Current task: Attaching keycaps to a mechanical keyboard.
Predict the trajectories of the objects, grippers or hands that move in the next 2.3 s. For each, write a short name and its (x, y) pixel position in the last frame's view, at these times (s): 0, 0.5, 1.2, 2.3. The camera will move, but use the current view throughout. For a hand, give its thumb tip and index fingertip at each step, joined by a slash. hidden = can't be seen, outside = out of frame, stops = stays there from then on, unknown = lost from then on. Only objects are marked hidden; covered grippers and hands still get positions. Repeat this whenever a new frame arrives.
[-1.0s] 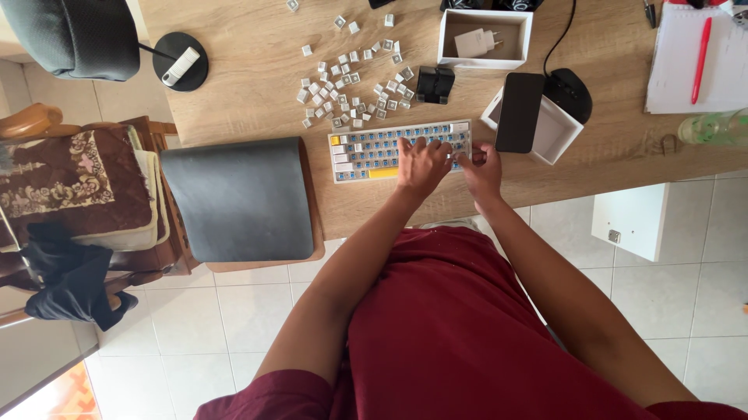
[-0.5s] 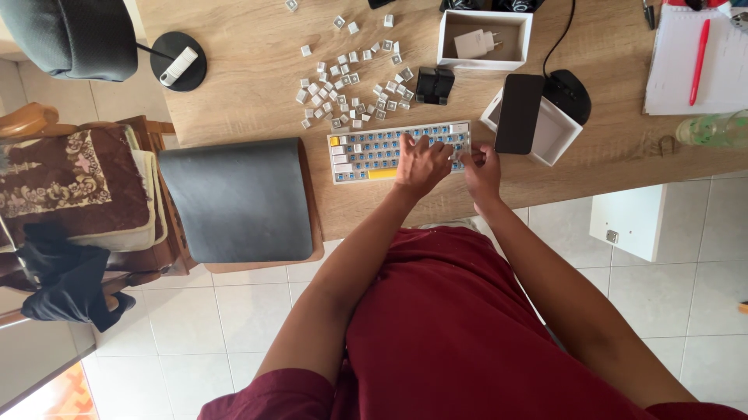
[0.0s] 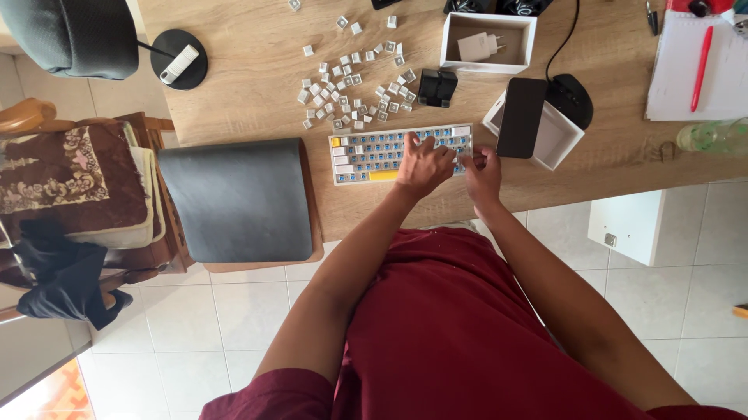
left hand: (449, 160)/(445, 158) (392, 101)/(380, 89) (394, 84)/(386, 74) (372, 125)/(343, 126)
right hand: (462, 155)/(471, 148) (461, 154)/(472, 148) (462, 174)/(465, 170) (377, 107)/(367, 110)

